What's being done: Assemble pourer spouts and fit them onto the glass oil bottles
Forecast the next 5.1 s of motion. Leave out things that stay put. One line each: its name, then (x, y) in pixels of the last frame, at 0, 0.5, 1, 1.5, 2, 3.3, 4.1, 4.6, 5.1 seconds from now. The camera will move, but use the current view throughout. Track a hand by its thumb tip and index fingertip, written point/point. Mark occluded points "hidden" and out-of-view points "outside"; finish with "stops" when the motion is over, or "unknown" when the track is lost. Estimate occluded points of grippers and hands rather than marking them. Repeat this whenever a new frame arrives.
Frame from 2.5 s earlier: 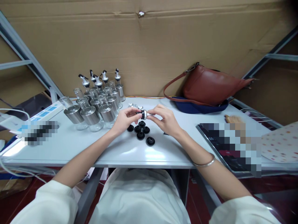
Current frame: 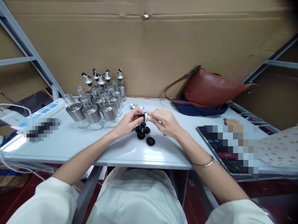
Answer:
black ribbed pourer stopper: (142, 118) (144, 118) (145, 118) (142, 116) (143, 111) (136, 123) (135, 127) (135, 129) (135, 130)
black ribbed pourer stopper: (141, 135) (141, 135) (141, 135) (141, 135) (141, 135) (141, 135) (141, 135) (140, 143) (138, 143)
black ribbed pourer stopper: (132, 128) (132, 128) (132, 128) (132, 128) (132, 128) (132, 128) (132, 128) (131, 137) (129, 139)
black ribbed pourer stopper: (138, 129) (138, 129) (138, 129) (138, 129) (138, 129) (138, 129) (138, 129) (140, 134) (138, 136)
left hand: (147, 118)/(143, 117) (144, 121)/(148, 124) (142, 121)/(145, 121) (144, 110)/(137, 115) (144, 113)/(139, 112) (136, 124)/(141, 123) (135, 130)/(139, 128) (143, 139)/(143, 119) (141, 146)/(146, 123)
right hand: (148, 119)/(148, 121) (148, 115)/(156, 124) (149, 115)/(153, 126) (148, 119)/(145, 116) (150, 112)/(153, 124) (147, 119)/(146, 116) (155, 146)/(144, 126) (151, 139)/(145, 129) (149, 141)/(142, 131)

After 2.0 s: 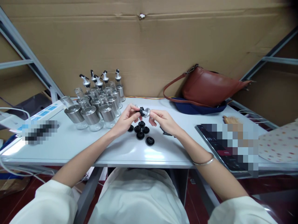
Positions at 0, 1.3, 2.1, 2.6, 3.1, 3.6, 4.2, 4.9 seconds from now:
black ribbed pourer stopper: (142, 111) (135, 123) (134, 128) (134, 129) stops
black ribbed pourer stopper: (140, 135) (140, 135) (140, 135) (139, 143) stops
black ribbed pourer stopper: (130, 128) (130, 128) (130, 128) (130, 138) (128, 139) hidden hidden (129, 137)
black ribbed pourer stopper: (137, 129) (137, 129) (137, 129) (139, 135) stops
left hand: (142, 113)/(138, 112) (135, 124)/(140, 123) (134, 130)/(138, 128) (142, 139)/(142, 119) (141, 146)/(145, 123) (140, 150)/(147, 120) (137, 151)/(147, 122) (128, 127)/(131, 115)
right hand: (149, 112)/(152, 124) (147, 119)/(145, 116) (155, 146)/(143, 126) (150, 139)/(145, 129) (148, 141)/(142, 131) (149, 141)/(142, 124) (148, 145)/(141, 128) (145, 128)/(141, 120)

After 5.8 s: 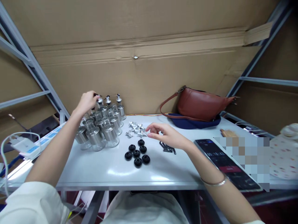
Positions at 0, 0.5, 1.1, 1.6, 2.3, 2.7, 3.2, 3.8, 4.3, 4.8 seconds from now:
glass oil bottle with steel sleeve: (104, 116) (116, 144) (158, 165) (156, 170) (160, 176) (160, 181) (103, 97) (102, 105) (104, 111) (105, 113)
silver pourer spout: (100, 101) (104, 121) (156, 148) (157, 149) (161, 158) (172, 146) (186, 146) (172, 150) (164, 151) (162, 152)
black ribbed pourer stopper: hidden hidden hidden hidden hidden (168, 153) (180, 149) (168, 153) (161, 155) (159, 155)
black pourer lever: hidden (93, 105) (138, 131) (161, 145) (166, 153) (176, 137) (193, 140) (177, 144) (168, 144) (166, 145)
small black spout cap: hidden hidden hidden hidden (169, 151) (178, 134) (196, 138) (179, 144) (170, 144) (168, 145)
left hand: (100, 96)/(99, 99) (103, 106)/(103, 106) (159, 152)/(159, 143) (160, 158)/(160, 143) (167, 168)/(166, 154) (168, 167)/(170, 152) (82, 59)/(87, 57) (101, 90)/(101, 86) (108, 101)/(105, 97) (107, 107)/(106, 101)
right hand: (146, 135)/(146, 134) (182, 144)/(172, 142) (166, 155)/(158, 142) (159, 149)/(153, 143) (167, 156)/(159, 152) (178, 134)/(169, 141) (194, 140)/(186, 142) (177, 146)/(172, 148) (168, 147)/(164, 149) (166, 147)/(162, 149)

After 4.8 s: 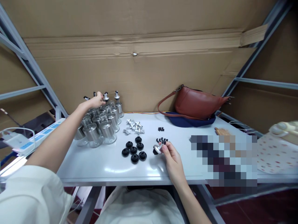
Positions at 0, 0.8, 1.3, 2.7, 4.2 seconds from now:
silver pourer spout: (158, 148) (151, 150) (147, 154) (145, 155) (141, 146)
black ribbed pourer stopper: (156, 151) (147, 153) (142, 158) (140, 157) (137, 148)
black pourer lever: (163, 141) (155, 144) (150, 148) (163, 151) (162, 149)
small black spout cap: (164, 141) hidden hidden (151, 149) (162, 122)
left hand: (105, 104)/(104, 98) (157, 161)/(154, 142) (152, 160)/(150, 152) (147, 158)/(147, 152) (143, 146)/(143, 145)
right hand: (163, 144)/(158, 145) (154, 148)/(153, 141) (150, 157)/(149, 143) (167, 149)/(167, 152) (166, 119)/(163, 119)

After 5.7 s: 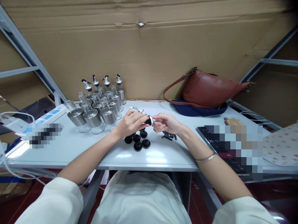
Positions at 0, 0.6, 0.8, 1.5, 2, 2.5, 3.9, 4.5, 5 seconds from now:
silver pourer spout: (152, 121) (146, 114) (146, 113) (146, 116) (150, 119) (149, 121) (143, 117) (149, 117) (144, 113)
black ribbed pourer stopper: (148, 121) (142, 112) (141, 112) (142, 117) (146, 120) (144, 121) (139, 116) (144, 115) (140, 113)
left hand: (149, 126)/(150, 120) (142, 114)/(143, 111) (142, 110)/(142, 110) (144, 113)/(141, 122) (147, 117)/(144, 127) (147, 124)/(143, 123) (141, 114)/(140, 121) (143, 118)/(145, 115) (140, 107)/(137, 118)
right hand: (152, 118)/(162, 124) (148, 115)/(150, 122) (146, 115)/(146, 118) (153, 118)/(144, 116) (151, 123)/(150, 118) (151, 114)/(158, 125) (144, 117)/(147, 121) (146, 113)/(156, 122) (142, 116)/(146, 121)

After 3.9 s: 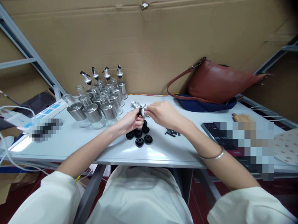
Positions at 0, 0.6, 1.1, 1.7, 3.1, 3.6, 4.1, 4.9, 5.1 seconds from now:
silver pourer spout: (144, 112) (151, 111) (145, 108) (149, 107) (152, 108) (154, 105) (154, 104) (148, 113) (146, 113)
black ribbed pourer stopper: (141, 111) (146, 110) (142, 107) (145, 107) (143, 105) (136, 117) (136, 122) stops
left hand: (142, 109)/(142, 116) (145, 113)/(147, 110) (142, 101)/(139, 113) (147, 105)/(146, 112) (144, 108)/(145, 108) (135, 117)/(139, 117) (132, 122)/(139, 122) (131, 119)/(140, 120) (131, 117)/(140, 116)
right hand: (146, 112)/(149, 116) (148, 107)/(158, 117) (144, 111)/(148, 116) (152, 105)/(150, 108) (150, 102)/(154, 114) (157, 106)/(158, 106) (157, 108)/(156, 108) (151, 118)/(147, 115) (151, 120)/(146, 119)

